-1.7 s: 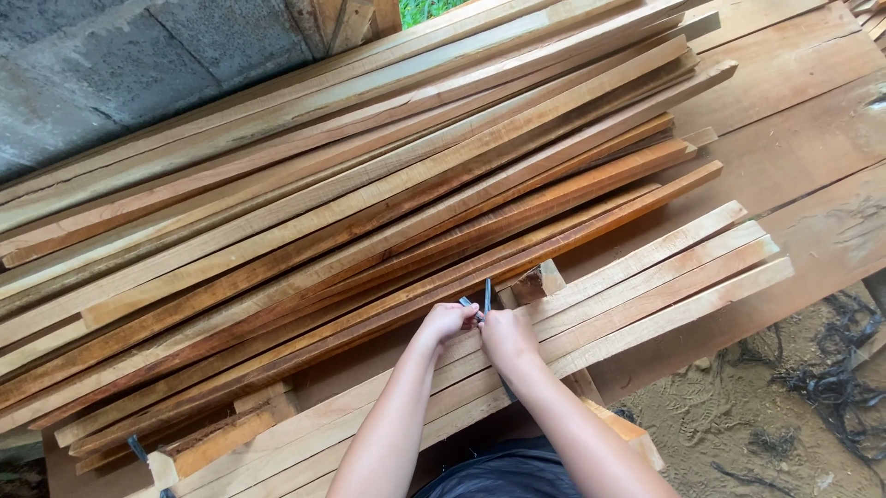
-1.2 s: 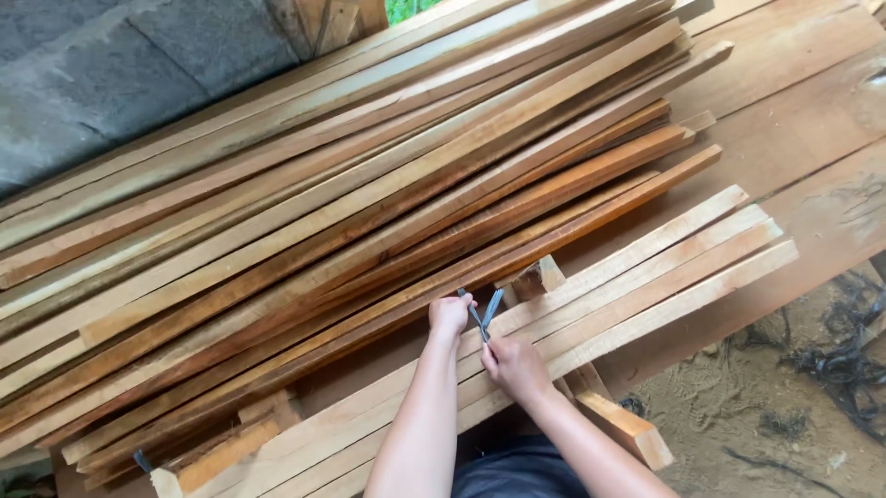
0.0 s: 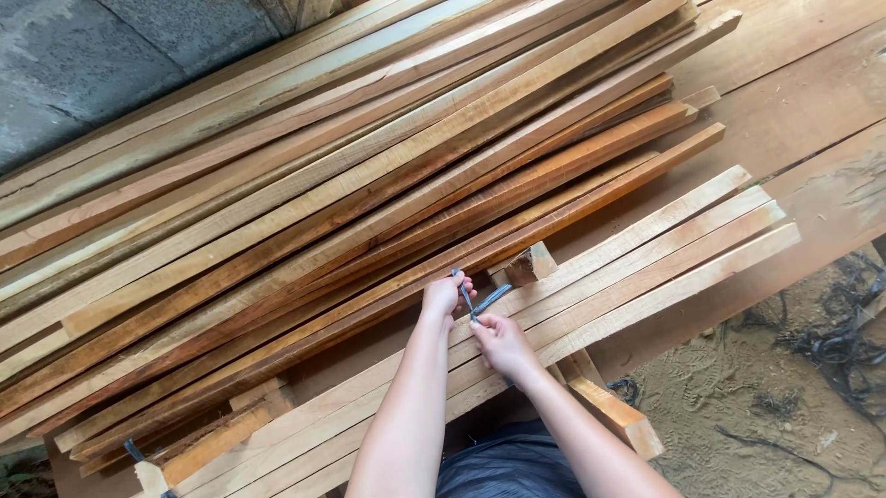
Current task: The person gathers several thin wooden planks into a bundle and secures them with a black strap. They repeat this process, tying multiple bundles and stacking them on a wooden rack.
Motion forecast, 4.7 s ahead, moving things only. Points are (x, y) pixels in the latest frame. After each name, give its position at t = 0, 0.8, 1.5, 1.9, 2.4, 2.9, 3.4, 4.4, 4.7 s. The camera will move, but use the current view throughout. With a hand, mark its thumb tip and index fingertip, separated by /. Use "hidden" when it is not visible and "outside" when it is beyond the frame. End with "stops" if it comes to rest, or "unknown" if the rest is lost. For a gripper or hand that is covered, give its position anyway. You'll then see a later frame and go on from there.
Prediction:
black strap: (475, 311) (474, 310) (471, 312) (478, 320) (485, 328) (463, 320) (470, 297) stops
left hand: (460, 272)/(470, 280) (457, 272)/(464, 278) (455, 265)/(464, 273) (458, 291)/(461, 290) (473, 314)/(473, 318) (452, 322)/(443, 314) (424, 435)/(398, 373) (387, 460)/(358, 403) (373, 455)/(357, 401)
right hand: (471, 326)/(469, 332) (480, 317)/(473, 325) (472, 325)/(476, 320) (463, 292)/(466, 288) (456, 285)/(460, 285) (449, 284)/(460, 256) (481, 410)/(470, 341) stops

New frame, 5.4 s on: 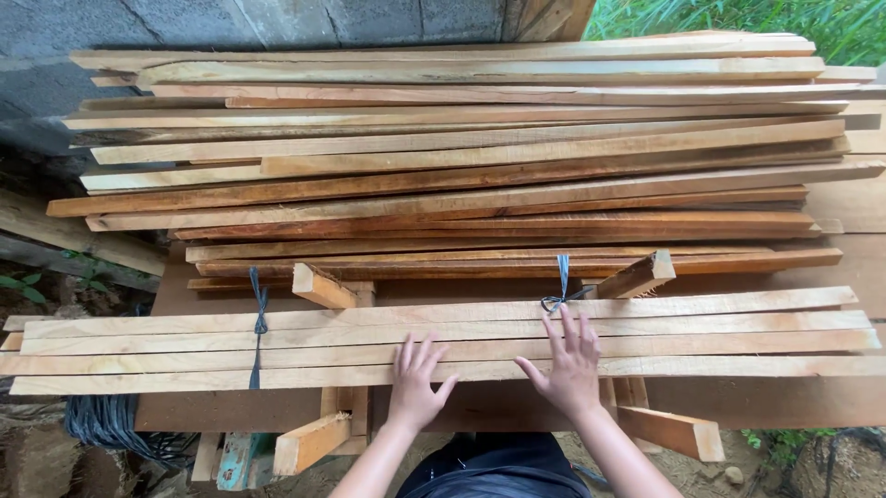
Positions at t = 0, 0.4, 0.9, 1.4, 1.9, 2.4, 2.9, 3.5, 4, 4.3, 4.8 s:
bundle of thin wooden planks: (450, 343) (433, 354) (423, 367) (427, 374) (430, 391) (431, 391) (473, 386) (525, 399) (541, 395) (543, 401) (521, 400)
black strap: (561, 299) (565, 308) (571, 318) (597, 369) (603, 413) (586, 404) (600, 415) (567, 412) (568, 410) (562, 419) (574, 417)
left hand: (455, 378)/(440, 343) (438, 386)/(440, 391) (435, 405)/(442, 390) (434, 409)/(441, 396) (428, 405)/(436, 402) (463, 355)/(461, 353) (492, 353)/(479, 360) (653, 368)/(624, 372) (655, 369)/(624, 376) (647, 375)/(616, 382) (542, 371)/(531, 356)
right hand: (517, 361)/(548, 316) (450, 326)/(487, 319) (435, 338)/(460, 314) (433, 379)/(457, 332) (442, 421)/(467, 367) (452, 393)/(468, 373) (526, 387)/(525, 381) (635, 395)/(604, 387) (643, 391)/(600, 387) (631, 391)/(593, 392) (586, 469)/(561, 465)

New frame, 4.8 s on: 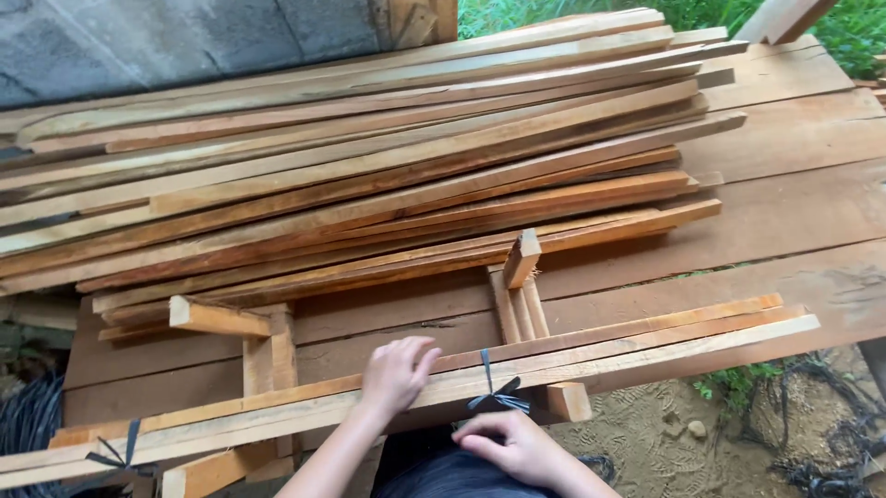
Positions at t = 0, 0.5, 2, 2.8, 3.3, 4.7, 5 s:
bundle of thin wooden planks: (429, 387) (396, 390) (225, 423) (245, 432) (302, 417) (337, 412) (338, 409)
black strap: (493, 394) (494, 375) hidden hidden hidden hidden hidden
left hand: (435, 355)/(428, 343) (385, 360)/(382, 377) (127, 454)/(170, 435) (171, 455)/(200, 430) (284, 495)/(305, 486) (349, 400)/(367, 391) (345, 414)/(350, 414)
right hand: (472, 437)/(462, 441) (407, 407)/(420, 364) (130, 416)/(173, 431) (159, 422)/(198, 440) (292, 380)/(314, 368) (349, 377)/(370, 412) (343, 376)/(371, 398)

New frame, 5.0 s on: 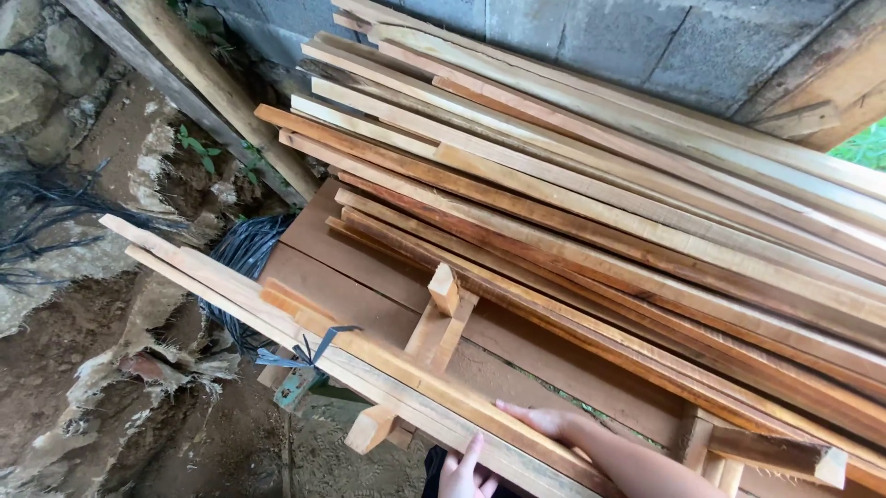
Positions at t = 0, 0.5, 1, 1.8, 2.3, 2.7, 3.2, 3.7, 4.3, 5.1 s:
bundle of thin wooden planks: (478, 429) (489, 429) (490, 405) (533, 429) (561, 454) (573, 457) (587, 463) (546, 438) (519, 422) (436, 398)
black strap: hidden hidden (663, 456) outside outside outside outside hidden hidden (640, 462)
left hand: (478, 436)/(471, 430) (469, 426)/(473, 426) (477, 420)/(481, 411) (590, 460)/(581, 436) outside/(648, 471) (696, 492)/(647, 467) outside/(657, 462) outside/(614, 469) outside/(621, 470) (295, 351)/(286, 348)
right hand: (498, 403)/(497, 432) (495, 411)/(524, 403) (503, 394)/(529, 390) outside outside outside outside (606, 411)/(629, 447) (588, 407)/(594, 423) (369, 318)/(389, 300)

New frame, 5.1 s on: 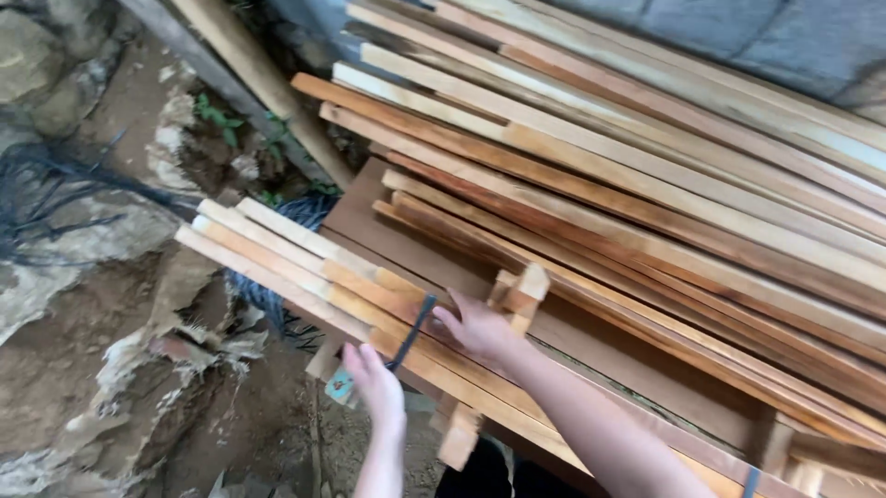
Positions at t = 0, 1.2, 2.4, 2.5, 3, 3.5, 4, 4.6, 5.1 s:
bundle of thin wooden planks: (519, 401) (484, 382) (559, 413) (559, 412) (548, 401) (558, 410) (562, 436) (603, 470) (609, 488)
black strap: (750, 481) hidden (728, 480) (725, 474) (737, 467) outside outside outside outside
left hand: (366, 346)/(352, 341) (393, 342)/(394, 345) (546, 456)/(548, 459) (544, 454)/(548, 454) (551, 451)/(554, 447) (557, 455)/(566, 441) outside (588, 490)/(605, 446) outside/(686, 486)
right hand: (438, 312)/(454, 292) (400, 318)/(423, 327) (607, 419)/(627, 415) (605, 424)/(622, 417) (595, 390)/(604, 394) (597, 444)/(638, 419) outside/(644, 467) outside outside

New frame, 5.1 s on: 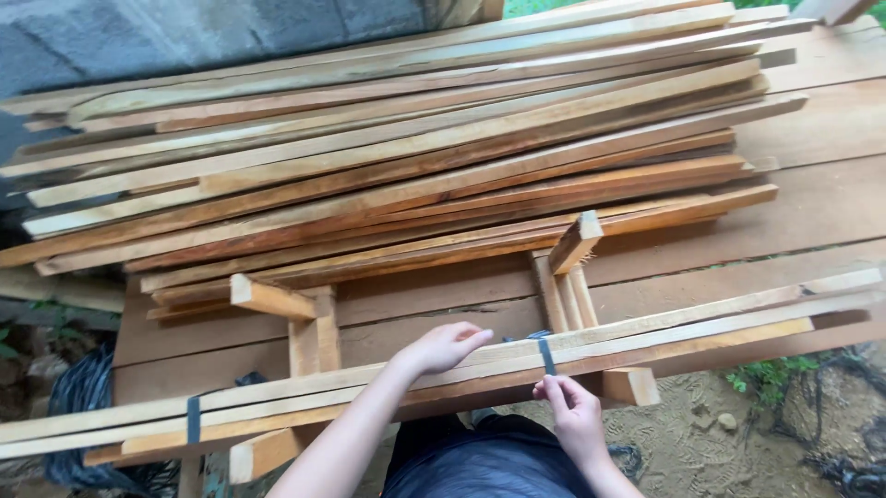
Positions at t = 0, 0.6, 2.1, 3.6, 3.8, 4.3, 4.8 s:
bundle of thin wooden planks: (436, 380) (499, 370) (423, 381) (318, 415) (316, 417) (315, 420) (328, 411)
left hand: (490, 336)/(482, 335) (594, 317)/(578, 340) (437, 390)/(439, 349) (192, 470)/(232, 427) (195, 466)/(236, 419) (181, 472)/(218, 425) (191, 471)/(226, 422)
right hand: (546, 382)/(538, 384) (599, 357)/(568, 349) (451, 354)/(470, 354) (210, 414)/(243, 417) (214, 410)/(245, 421) (216, 413)/(252, 427) (238, 395)/(257, 389)

